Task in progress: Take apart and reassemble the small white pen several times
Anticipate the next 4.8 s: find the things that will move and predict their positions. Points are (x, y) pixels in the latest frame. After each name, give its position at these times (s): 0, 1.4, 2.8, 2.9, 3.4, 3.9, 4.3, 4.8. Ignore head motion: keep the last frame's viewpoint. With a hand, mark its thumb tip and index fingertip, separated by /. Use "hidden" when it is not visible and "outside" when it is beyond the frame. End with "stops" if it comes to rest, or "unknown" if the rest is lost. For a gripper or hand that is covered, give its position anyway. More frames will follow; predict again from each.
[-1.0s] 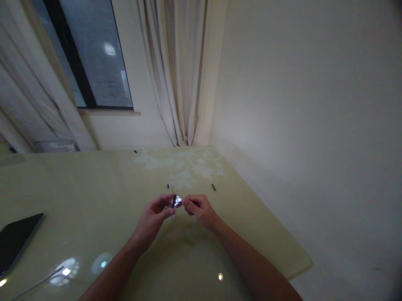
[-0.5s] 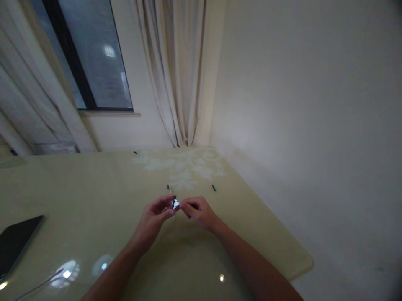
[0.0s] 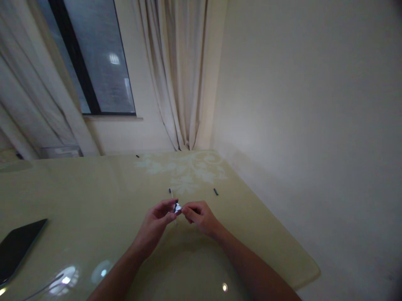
right hand: (182, 209)/(180, 220) (182, 210)/(189, 224) (184, 207)/(181, 214) stops

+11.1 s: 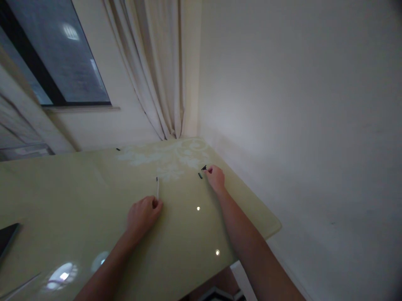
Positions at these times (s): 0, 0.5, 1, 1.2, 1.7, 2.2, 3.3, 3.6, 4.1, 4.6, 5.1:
white toothbrush with dark bristles: (158, 191) (210, 158) (211, 158) (186, 171) (158, 185) (164, 184) (165, 188) (166, 186) (166, 187) (165, 190) (166, 191)
small razor blade cartridge: (200, 176) (195, 178) (191, 180) (166, 195) (164, 197) (172, 202) (156, 193) stops
left hand: (158, 201)/(155, 209) (194, 174)/(196, 179) (193, 183)/(190, 179) (169, 197)/(166, 190) (167, 201)/(163, 192) (170, 202)/(168, 197) (159, 197)/(155, 187) stops
right hand: (206, 171)/(208, 172) (202, 160)/(196, 171) (204, 159)/(200, 168) (177, 178)/(181, 186) (165, 197)/(167, 201) (169, 194)/(173, 198) (175, 188)/(172, 186) (175, 188)/(173, 185) (176, 188)/(174, 185) stops

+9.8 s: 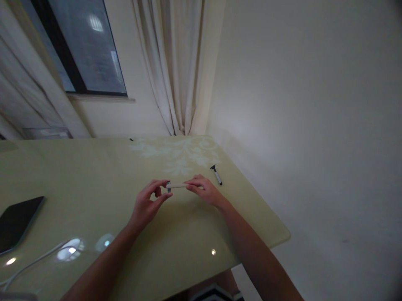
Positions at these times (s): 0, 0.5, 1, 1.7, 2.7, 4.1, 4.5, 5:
white toothbrush with dark bristles: (183, 186) (187, 181) (186, 183) (182, 188) (186, 181) (183, 187) (186, 179) (225, 165)
small razor blade cartridge: (168, 187) (170, 187) (170, 187) (170, 187) (169, 187) (169, 186) (168, 186) (197, 186)
left hand: (170, 191)/(169, 182) (171, 192)/(170, 182) (171, 192)/(170, 182) (171, 192)/(171, 182) (170, 191)/(169, 182) (170, 191)/(169, 181) (169, 190)/(167, 181) (200, 188)/(197, 184)
right hand: (187, 185)/(183, 184) (188, 183)/(184, 183) (187, 184)/(184, 183) (186, 187)/(183, 185) (188, 182)/(186, 181) (187, 186)/(184, 184) (190, 180)/(188, 180) (226, 169)/(222, 170)

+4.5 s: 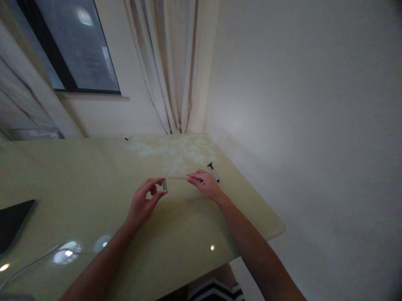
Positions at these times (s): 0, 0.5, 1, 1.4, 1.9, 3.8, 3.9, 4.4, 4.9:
white toothbrush with dark bristles: (183, 178) (222, 163) (224, 169) (223, 170) (223, 170) (227, 175) stops
small razor blade cartridge: (165, 185) (195, 184) (202, 173) (202, 173) (202, 173) (202, 173) (202, 173) (180, 181) (146, 186)
left hand: (166, 189)/(164, 180) (197, 186)/(194, 182) (205, 176)/(201, 171) stops
right hand: (187, 179)/(185, 178) (223, 167)/(219, 167) (222, 174)/(222, 171) (224, 175)/(222, 170) (224, 174)/(223, 171) (181, 185)/(183, 188) unknown

